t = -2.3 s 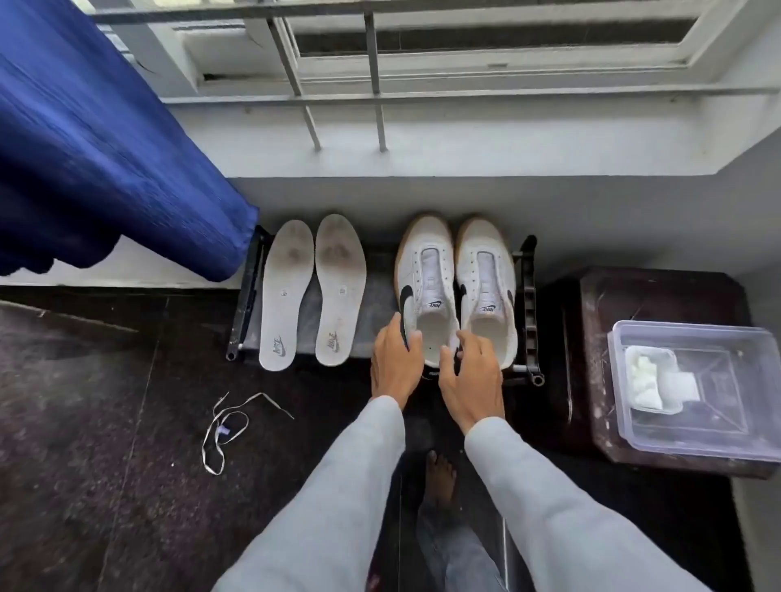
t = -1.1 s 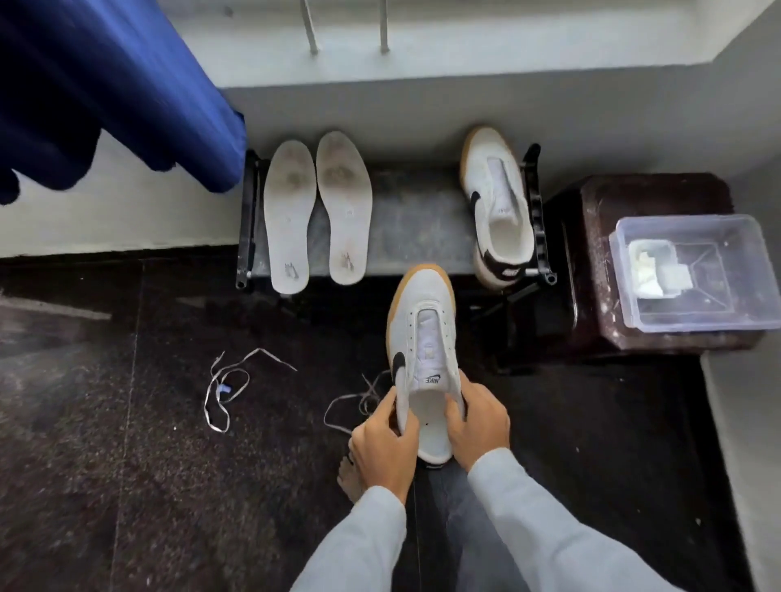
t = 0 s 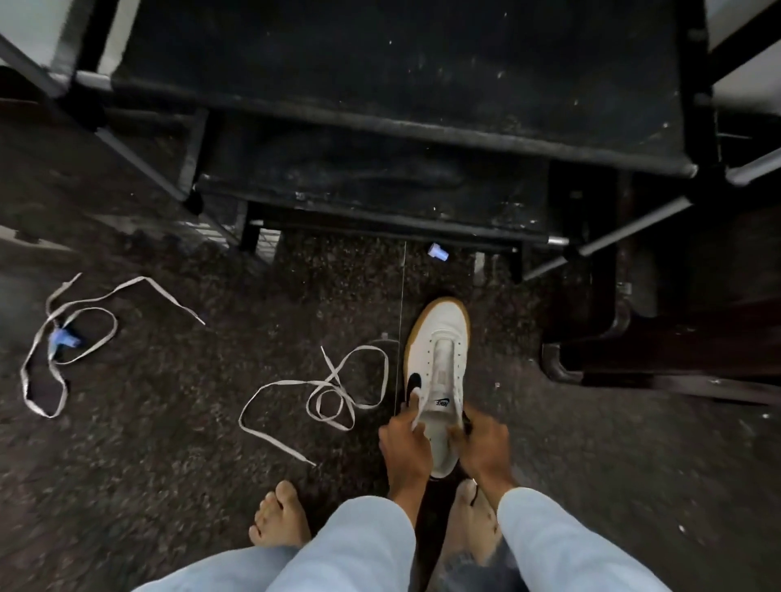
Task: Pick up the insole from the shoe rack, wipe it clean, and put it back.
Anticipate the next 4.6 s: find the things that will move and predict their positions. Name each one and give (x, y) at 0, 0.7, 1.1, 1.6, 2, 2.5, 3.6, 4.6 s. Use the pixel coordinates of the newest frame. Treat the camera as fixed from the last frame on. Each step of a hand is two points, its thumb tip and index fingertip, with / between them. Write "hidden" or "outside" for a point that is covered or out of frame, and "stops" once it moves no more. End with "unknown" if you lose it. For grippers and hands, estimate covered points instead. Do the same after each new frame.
white sneaker: outside outside outside outside outside outside (498, 391) (520, 325)

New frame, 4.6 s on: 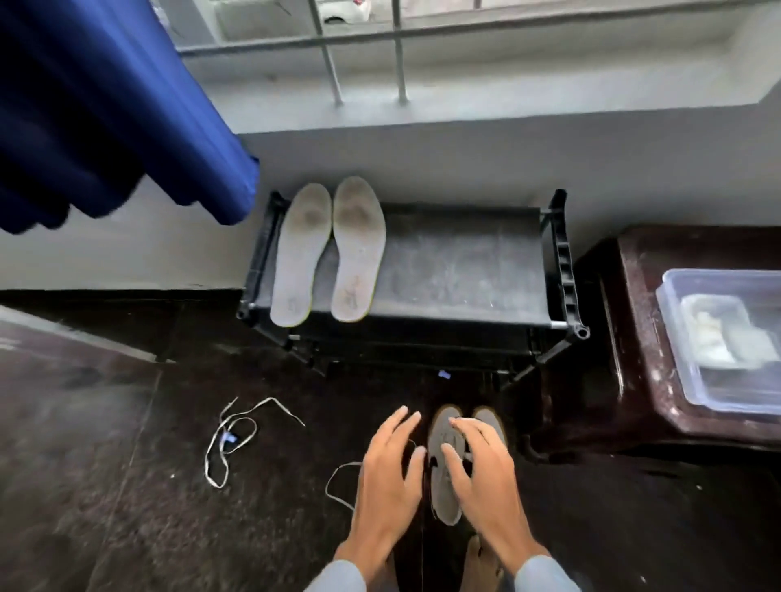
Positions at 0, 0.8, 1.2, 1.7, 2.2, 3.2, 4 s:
white wipe: (708, 338) (708, 338) (708, 338) (708, 338) (708, 338) (708, 338) (673, 332)
left hand: (420, 446)/(418, 410) (334, 328)/(326, 309) (338, 321)/(329, 302) (349, 331)/(334, 306) (470, 346)/(455, 314) (658, 338)/(663, 320) (707, 317)/(710, 308)
right hand: (447, 446)/(449, 421) (353, 316)/(366, 316) (360, 327)/(367, 321) (423, 332)/(427, 326) (733, 342)/(731, 340) (766, 329)/(763, 333) (729, 333)/(736, 330)

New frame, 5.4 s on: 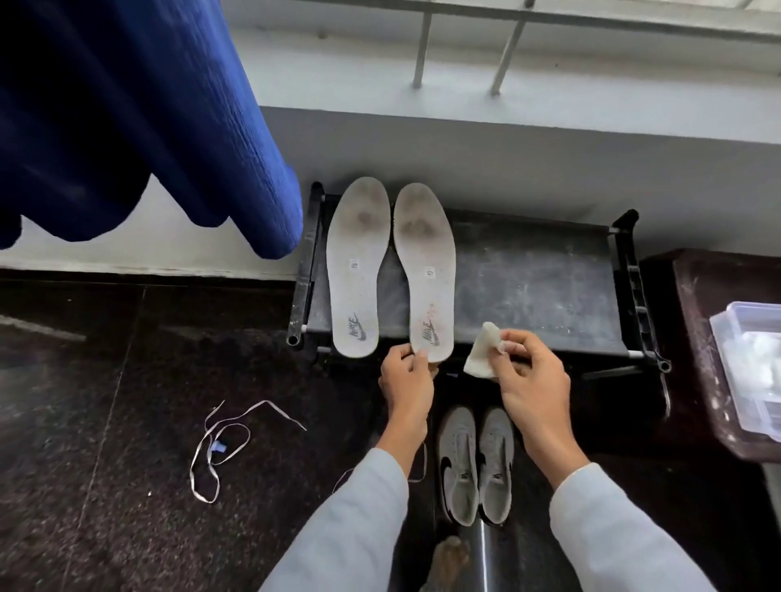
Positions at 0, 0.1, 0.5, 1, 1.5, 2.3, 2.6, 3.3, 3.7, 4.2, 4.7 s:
white Nike insole: (427, 272) (427, 273) (440, 288) (467, 320) (472, 358) (491, 376) (486, 385) (485, 395) (482, 402) (477, 399) (475, 390)
white wipe: (483, 352) (473, 343) (479, 314) (496, 339) (508, 382) (464, 344) (481, 273) (482, 278) (463, 303) (502, 281) (493, 317)
left hand: (420, 353)/(422, 344) (415, 353)/(419, 343) (433, 368)/(433, 347) (458, 386)/(464, 375) (449, 348)/(496, 352) (476, 361)/(525, 374) (471, 364)/(523, 380) (470, 369)/(520, 384) (464, 374)/(516, 395) (460, 373)/(511, 390) (459, 370)/(506, 385)
right hand: (493, 345)/(493, 338) (482, 335)/(477, 329) (481, 307)/(484, 305) (487, 341)/(486, 339) (510, 383)/(499, 374) (521, 345)/(499, 336) (537, 295)/(528, 271) (528, 291)/(505, 279) (506, 317)/(488, 308) (530, 293)/(519, 284) (518, 323)/(515, 318)

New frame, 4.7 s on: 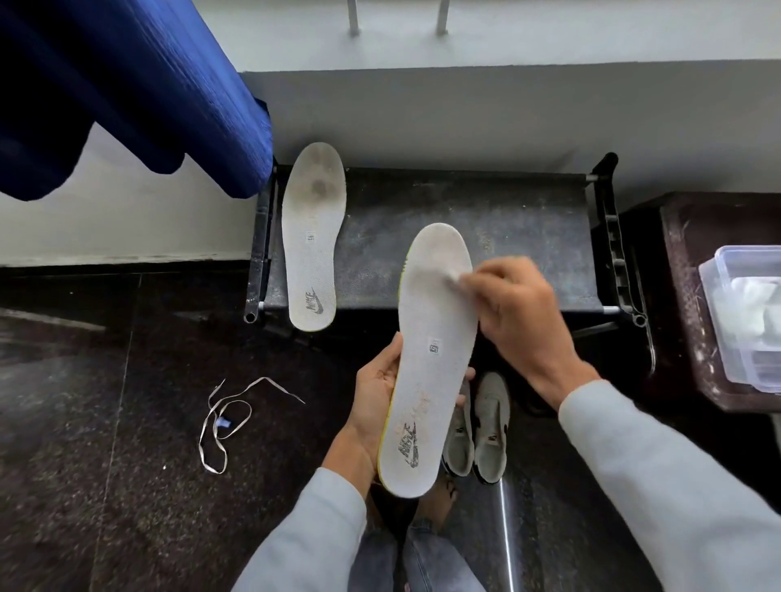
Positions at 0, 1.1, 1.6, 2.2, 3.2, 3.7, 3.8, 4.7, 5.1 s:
white Nike insole: (431, 358) (414, 315) (420, 310) (442, 322) (413, 305) (412, 309) (410, 305) (417, 342) (389, 282)
white wipe: (456, 282) (465, 323) (451, 360) (446, 337) (492, 371) (444, 321) (427, 367) (484, 246) (429, 307)
left hand: (408, 338)/(456, 351) (390, 306)/(436, 304) (395, 311)/(430, 303) (425, 323)/(426, 310) (400, 307)/(400, 293) (399, 308)/(400, 296) (397, 307)/(400, 294) (396, 334)/(402, 314) (369, 277)/(376, 263)
right hand: (464, 286)/(464, 281) (479, 322)/(458, 308) (462, 358)/(452, 349) (471, 342)/(453, 329) (522, 371)/(488, 365) (465, 327)/(441, 309) (467, 383)/(434, 367) (480, 248)/(480, 237) (408, 278)/(405, 285)

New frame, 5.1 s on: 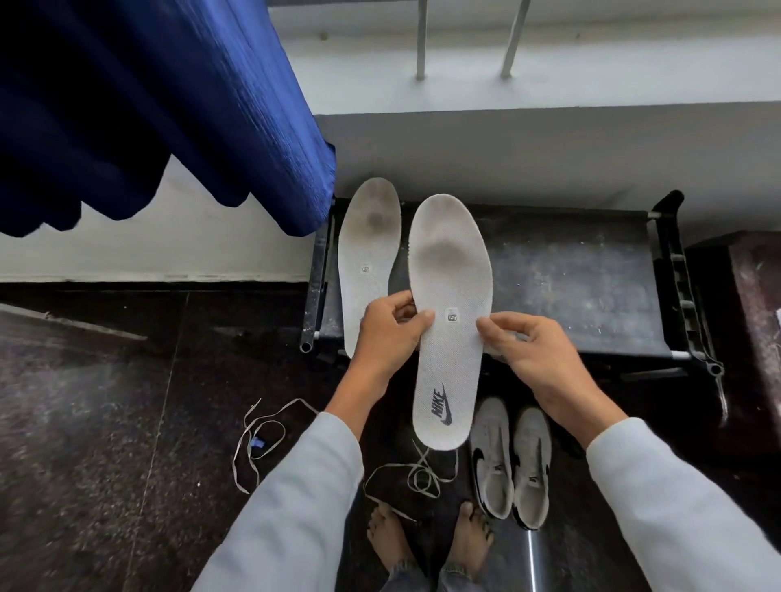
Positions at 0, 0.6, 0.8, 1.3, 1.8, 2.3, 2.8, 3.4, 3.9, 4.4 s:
white Nike insole: (450, 320) (433, 275) (437, 277) (426, 271) stops
white Nike insole: (367, 265) (367, 265) (367, 265) (367, 265) (367, 265) (363, 271) (384, 275) (423, 326) (441, 339) (458, 350)
white wipe: (493, 348) (481, 307) (477, 294) (467, 263) (403, 292) (405, 295) (431, 307) (478, 327) (479, 328) (468, 329)
left hand: (430, 314)/(436, 299) (323, 287)/(326, 279) (324, 287)/(329, 278) (319, 286)/(326, 276) (337, 332)/(334, 324) (347, 342)/(339, 328) (333, 312)/(338, 302) (389, 321)/(389, 309) (406, 339)/(406, 327) (423, 352)/(419, 337)
right hand: (473, 318)/(466, 323) (450, 272)/(448, 282) (456, 271)/(454, 283) (475, 261)/(481, 252) (409, 289)/(410, 276) (408, 288)/(394, 284) (397, 300)/(395, 301) (472, 333)/(476, 293) (495, 342)/(487, 323) (490, 344)/(484, 327)

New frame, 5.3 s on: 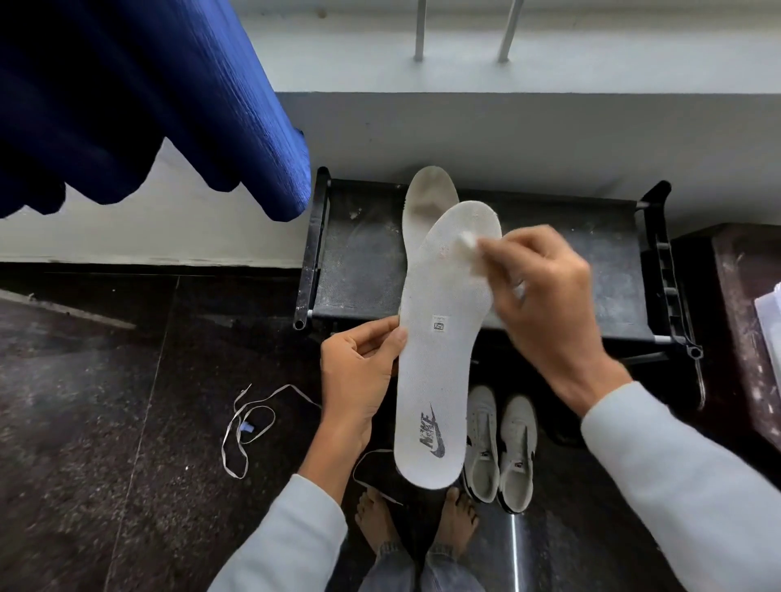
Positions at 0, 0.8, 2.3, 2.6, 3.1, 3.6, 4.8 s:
white Nike insole: (439, 339) (500, 408) (555, 424) (547, 410) (526, 396) (515, 371) (392, 295)
white wipe: (471, 248) (532, 317) (592, 364) (632, 310) (542, 318) (521, 324) (464, 432)
left hand: (404, 334)/(401, 320) (470, 378)/(473, 363) (530, 396)/(536, 382) (519, 387)/(523, 372) (500, 372)/(507, 357) (484, 351)/(488, 338) (360, 292)/(352, 278)
right hand: (490, 256)/(485, 247) (545, 328)/(542, 316) (613, 387)/(611, 364) (657, 335)/(657, 316) (574, 335)/(560, 309) (549, 335)/(541, 322) (476, 433)/(466, 421)

